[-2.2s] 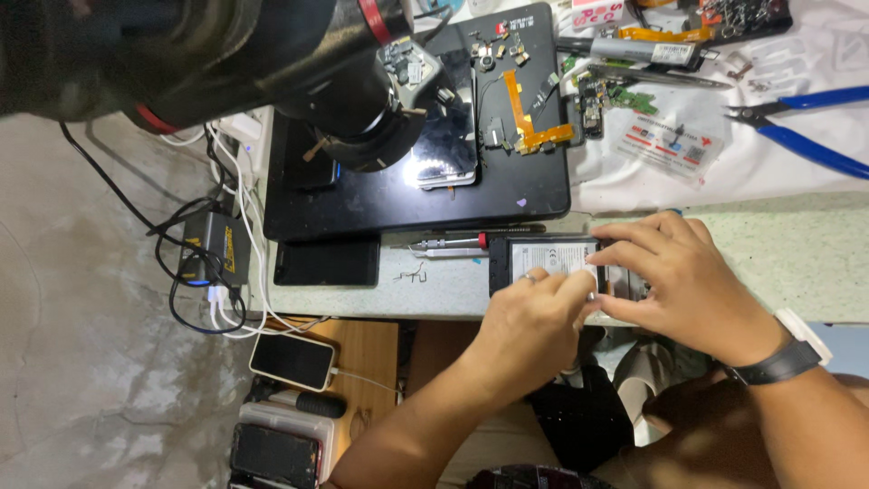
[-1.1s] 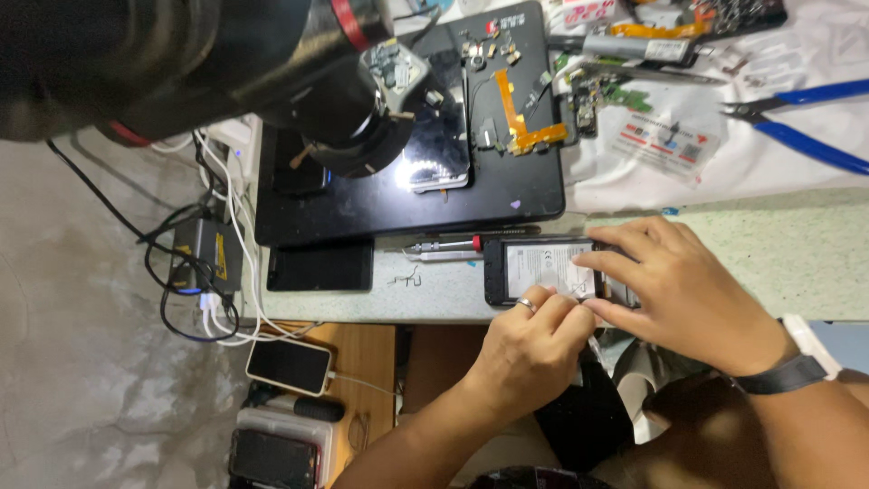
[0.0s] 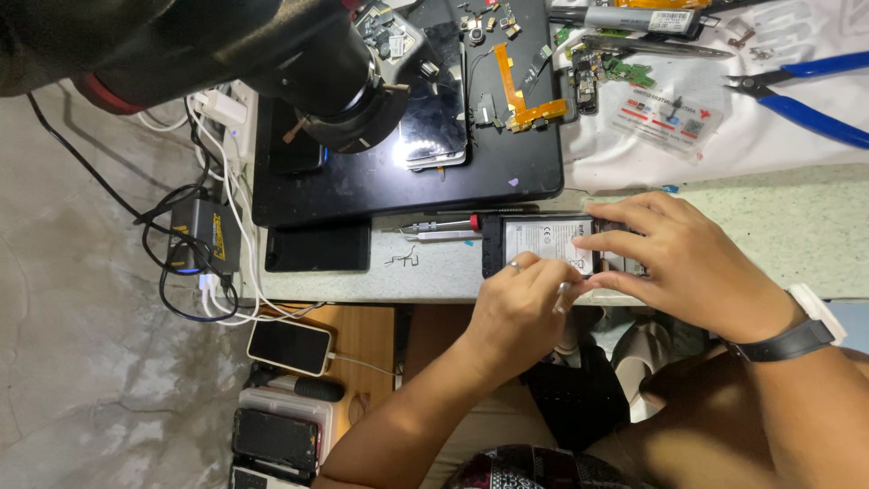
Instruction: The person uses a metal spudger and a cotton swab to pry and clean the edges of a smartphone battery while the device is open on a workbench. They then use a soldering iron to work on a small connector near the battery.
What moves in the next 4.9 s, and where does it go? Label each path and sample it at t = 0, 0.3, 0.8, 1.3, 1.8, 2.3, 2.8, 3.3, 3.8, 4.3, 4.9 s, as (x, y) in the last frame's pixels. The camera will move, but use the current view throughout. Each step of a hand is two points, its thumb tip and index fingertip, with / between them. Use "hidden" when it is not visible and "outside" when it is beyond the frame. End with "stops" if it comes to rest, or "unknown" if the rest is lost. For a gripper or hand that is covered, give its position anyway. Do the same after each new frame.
thin metal spudger: (561, 296) (559, 290) (564, 362) (550, 351) (554, 305) (597, 280) (534, 295) (550, 300) (561, 274) (560, 277) (601, 285)
left hand: (580, 282)/(571, 281) (584, 276)/(571, 273) (592, 312)/(573, 315) (584, 305)/(570, 303) (584, 289)/(575, 287) (590, 286)/(582, 281) (576, 289)/(565, 284) (586, 291)/(575, 287) (585, 281)/(571, 278) (579, 281)/(568, 278) (587, 287)/(588, 281)

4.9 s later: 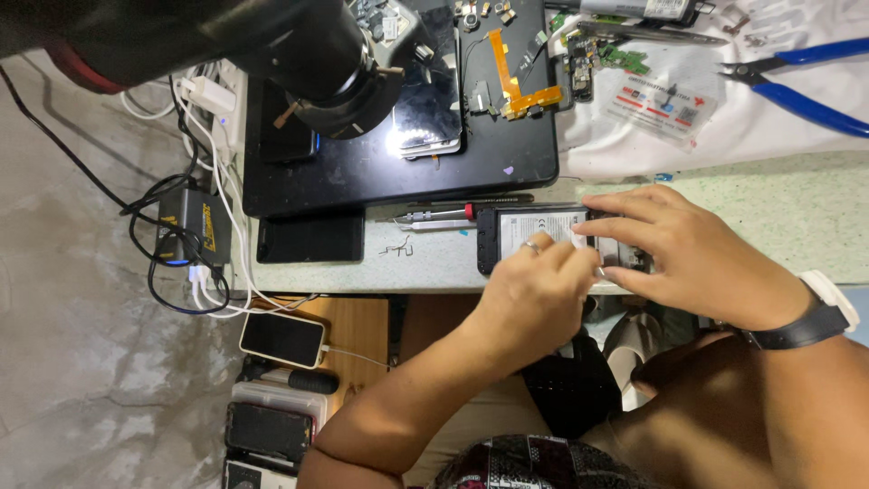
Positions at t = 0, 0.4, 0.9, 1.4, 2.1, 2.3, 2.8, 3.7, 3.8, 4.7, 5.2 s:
thin metal spudger: (597, 273) (576, 336) (572, 347) (556, 321) (575, 340) (547, 324) (462, 227) (519, 296) (520, 294) (561, 329) (567, 349)
craft knife with knurled metal handle: (501, 197) (501, 197) (501, 197) (501, 197) (501, 197) (501, 197) (501, 197) (534, 202) (543, 205) (688, 240) (679, 282)
left hand: (584, 275)/(585, 269) (591, 301)/(578, 298) (589, 302)/(576, 313) (571, 299)/(571, 290) (567, 306)/(563, 303) (557, 301)/(561, 291) (449, 226)/(458, 206) (547, 284)/(522, 244) (547, 281)/(519, 243) (583, 288)/(575, 266) (613, 333)/(602, 316)
right hand: (607, 278)/(580, 228) (608, 282)/(583, 202) (599, 270)/(583, 217) (596, 272)/(590, 242) (589, 279)/(585, 241) (556, 231)/(559, 204) (518, 212)/(529, 213) (533, 209)/(550, 205) (544, 212)/(560, 204) (793, 211)/(784, 223) (746, 247)/(749, 251)

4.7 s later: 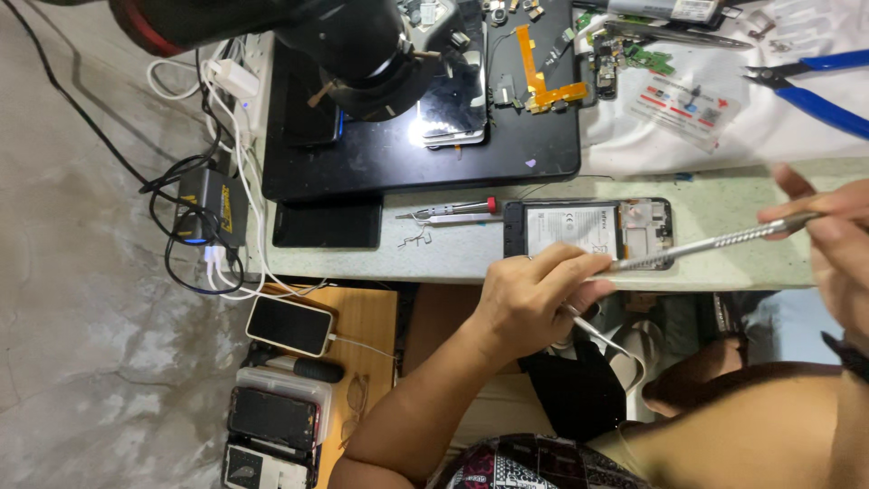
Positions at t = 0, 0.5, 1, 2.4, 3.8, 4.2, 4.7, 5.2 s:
thin metal spudger: (581, 323) (587, 343) (457, 273) (548, 281) (580, 316) stops
craft knife with knurled metal handle: (709, 244) (704, 283) (712, 229) (703, 223) (706, 315) (689, 324) (692, 319) (665, 336)
left hand: (605, 284)/(598, 261) (635, 330)/(624, 313) (446, 263)/(509, 281) (584, 275)/(580, 267) (587, 293)/(597, 280) stops
right hand: (821, 220)/(810, 232) (776, 251)/(778, 256) (685, 230)/(668, 234) (674, 224)/(658, 228) (659, 300)/(659, 287) (644, 306)/(646, 292) (647, 304)/(648, 290) (636, 318)/(626, 302)

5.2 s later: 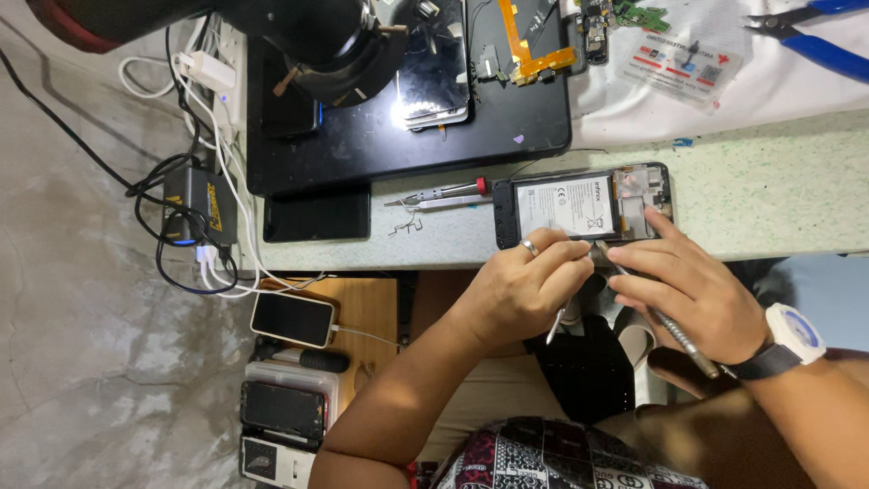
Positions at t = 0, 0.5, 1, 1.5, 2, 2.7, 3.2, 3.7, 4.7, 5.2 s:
opened smartphone with exposed battery: (582, 206) (582, 206) (582, 206) (582, 206) (594, 191) (585, 203) stops
thin metal spudger: (565, 303) (553, 302) (572, 316) (569, 274) (587, 300) (573, 299) (585, 282) (583, 322) (569, 290) (590, 321)
left hand: (576, 275)/(583, 261) (565, 289)/(579, 266) (579, 284)/(586, 268) (578, 265)/(586, 255) (595, 271)/(585, 269) (584, 277)/(582, 268) (586, 270)/(590, 260) (591, 290)/(586, 287) (575, 276)/(586, 263) (596, 291)/(589, 285)

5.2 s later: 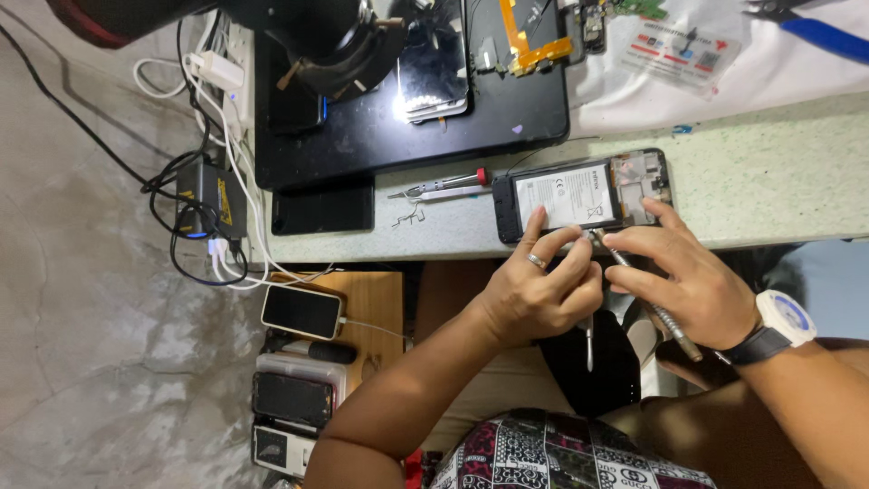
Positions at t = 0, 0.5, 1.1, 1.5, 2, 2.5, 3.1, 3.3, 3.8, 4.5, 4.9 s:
thin metal spudger: (589, 310) (571, 305) (558, 299) (559, 292) (589, 238) (584, 292) (568, 297) (568, 310) (558, 306) (546, 294) (560, 283)
left hand: (595, 280)/(588, 274) (580, 274)/(582, 269) (571, 275)/(575, 267) (571, 271)/(575, 259) (576, 247)/(586, 230) (577, 269)/(581, 260) (572, 272)/(573, 260) (579, 270)/(574, 269) (572, 269)/(570, 268) (560, 267)/(565, 261) (581, 261)/(591, 245)

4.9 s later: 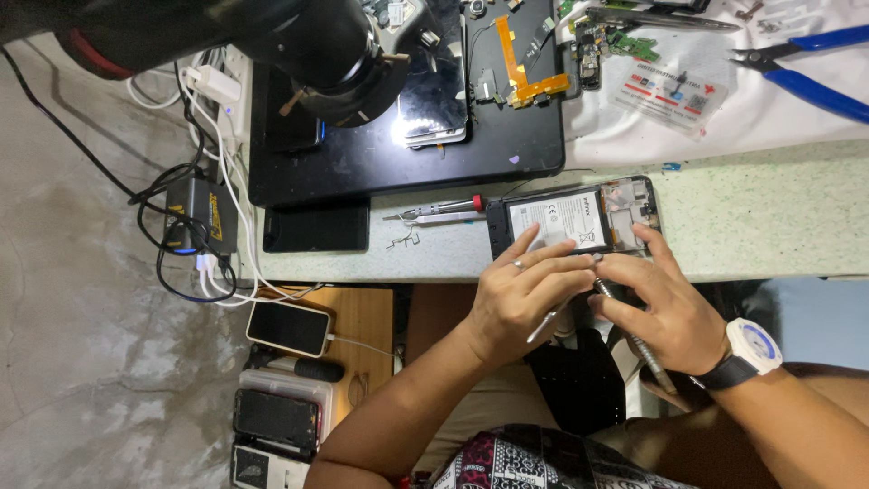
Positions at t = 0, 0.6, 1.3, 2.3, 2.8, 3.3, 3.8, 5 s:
thin metal spudger: (554, 310) (570, 325) (526, 331) (570, 291) (578, 274) (585, 318) (566, 306) (537, 320)
left hand: (574, 288)/(585, 274) (584, 304)/(590, 279) (540, 303)/(549, 284) (559, 281)/(572, 268) (569, 280)/(572, 269) (576, 290)/(574, 267) (567, 283)/(578, 265) (557, 292)/(564, 279)

